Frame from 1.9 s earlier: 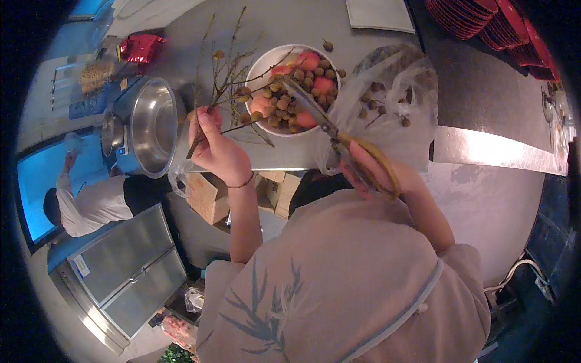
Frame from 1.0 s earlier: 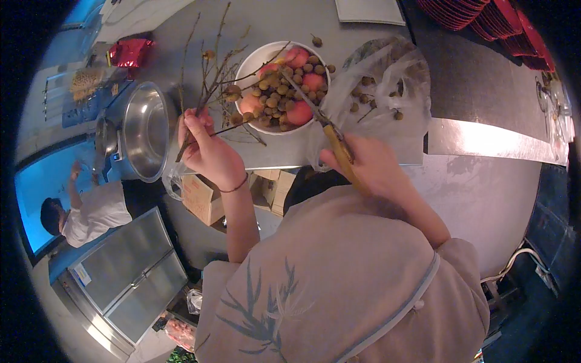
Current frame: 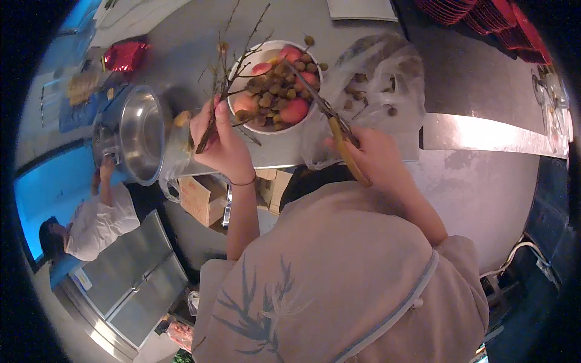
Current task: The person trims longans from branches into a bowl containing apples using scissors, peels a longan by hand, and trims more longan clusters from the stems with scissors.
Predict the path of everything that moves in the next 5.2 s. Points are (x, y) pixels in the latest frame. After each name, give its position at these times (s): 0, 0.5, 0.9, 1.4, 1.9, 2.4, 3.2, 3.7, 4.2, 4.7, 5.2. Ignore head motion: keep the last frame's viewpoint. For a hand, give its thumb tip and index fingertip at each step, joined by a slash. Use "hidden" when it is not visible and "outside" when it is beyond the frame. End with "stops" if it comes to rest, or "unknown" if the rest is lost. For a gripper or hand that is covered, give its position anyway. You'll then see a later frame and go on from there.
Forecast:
yellow-handled scissors: (332, 118) (370, 153) (374, 155) (396, 163) (398, 152) (391, 159) (381, 159) (388, 163) (393, 159) (352, 165) (331, 146)
longan branch: (224, 86) (298, 89) (313, 98) (344, 139) (338, 149) (316, 110) (329, 110) (326, 105) (306, 102) (244, 112) (230, 120)
left hand: (220, 105)/(214, 100) (289, 117)/(285, 101) (307, 124)/(305, 107) (349, 140)/(344, 138) (338, 141)/(330, 143) (316, 135)/(309, 119) (319, 133)/(316, 119) (316, 127)/(311, 113) (295, 116)/(291, 105) (226, 135)/(221, 127) (216, 143)/(212, 137)
right hand: (340, 142)/(354, 145) (370, 171)/(382, 185) (375, 173)/(388, 195) (317, 131)/(337, 131) (312, 128)/(327, 117) (394, 191)/(393, 175) (381, 174)/(388, 199) (389, 177)/(392, 202) (393, 178)/(399, 190) (371, 191)/(363, 198) (346, 169)/(348, 185)

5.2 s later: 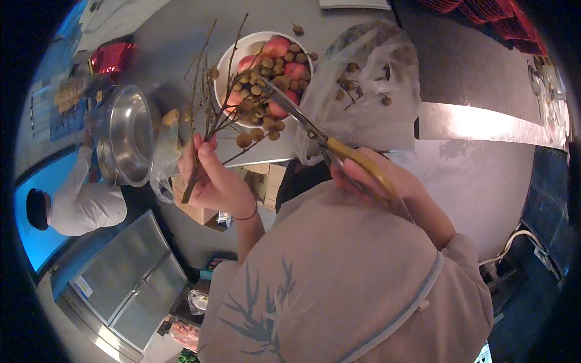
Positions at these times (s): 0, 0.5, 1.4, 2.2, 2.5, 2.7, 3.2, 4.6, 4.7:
yellow-handled scissors: (324, 141) (314, 131) (308, 113) (309, 131) (317, 126) (316, 124) (305, 110) (312, 141) (311, 140)
longan branch: (214, 118) (211, 112) (197, 94) (220, 95) (225, 95) (229, 95) (218, 93) (149, 94) (149, 94)
left hand: (201, 144)/(197, 136) (203, 137)/(194, 133) (193, 117)/(190, 113) (219, 121)/(209, 114) (224, 123)/(214, 114) (227, 123)/(220, 115) (215, 119)/(207, 112) (133, 147)/(136, 124) (132, 149)/(136, 126)
right hand: (340, 166)/(343, 181) (320, 153)/(341, 171) (322, 114)/(327, 147) (323, 143)/(349, 161) (329, 137)/(365, 156) (332, 134)/(365, 155) (317, 121)/(337, 143) (326, 142)/(329, 182) (326, 141)/(327, 180)

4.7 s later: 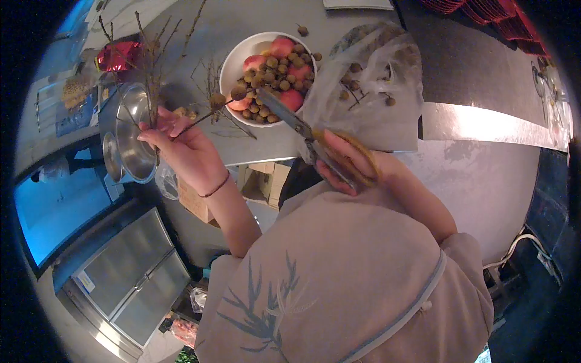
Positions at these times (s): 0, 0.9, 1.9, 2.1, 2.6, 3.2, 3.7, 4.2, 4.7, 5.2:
yellow-handled scissors: (313, 137) (297, 110) (321, 118) (318, 124) (319, 122) (315, 127) (329, 130) (384, 146) stops
longan branch: (156, 91) (170, 82) (173, 79) (175, 80) (180, 78) (190, 82) (213, 76) (293, 67) (288, 64) (281, 75)
left hand: (139, 143)/(143, 121) (154, 119)/(160, 104) (158, 124)/(167, 108) (161, 124)/(169, 109) (166, 121)/(175, 109) (171, 121)/(179, 108) (191, 109)/(200, 95) (268, 87)/(275, 75) (282, 82)/(277, 71) (260, 96)/(259, 85)
right hand: (328, 137)/(328, 177) (304, 112)/(314, 141) (322, 144)/(332, 134) (317, 159)/(332, 138) (315, 157)/(336, 138) (308, 161)/(337, 145) (325, 160)/(351, 154) (381, 165)/(388, 181) (385, 164)/(388, 184) (382, 169)/(386, 175)

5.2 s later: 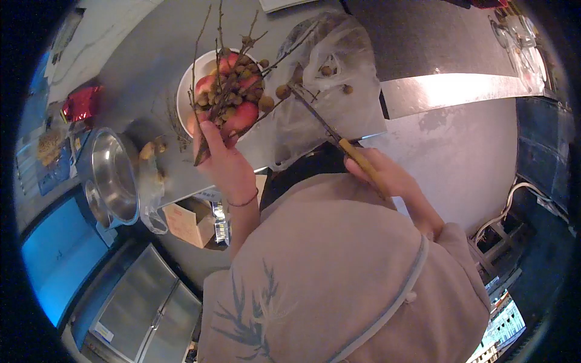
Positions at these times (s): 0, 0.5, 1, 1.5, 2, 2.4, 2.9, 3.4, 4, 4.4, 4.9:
yellow-handled scissors: (340, 141) (336, 137) (341, 132) (348, 130) (328, 138) (300, 129) (284, 145) (280, 150) (274, 145) (275, 147) (268, 141)
longan branch: (221, 95) (230, 94) (233, 89) (210, 90) (201, 94) (188, 109) (171, 122) (170, 122) (178, 119) (174, 120) (168, 114)
left hand: (204, 123)/(204, 111) (217, 120)/(215, 108) (224, 114)/(220, 103) (199, 117)/(198, 104) (190, 126)/(188, 113) (181, 137)/(180, 122) (166, 152)/(164, 141) (166, 153)/(162, 141) (176, 147)/(174, 135) (167, 142)/(167, 130) (161, 132)/(163, 122)
right hand: (344, 163)/(351, 166) (337, 158)/(354, 172) (341, 156)/(353, 164) (353, 152)/(354, 148) (338, 157)/(339, 170) (311, 147)/(324, 163) (294, 161)/(318, 171) (288, 170)/(314, 178) (282, 165)/(303, 172) (284, 166)/(313, 172) (283, 162)/(288, 164)

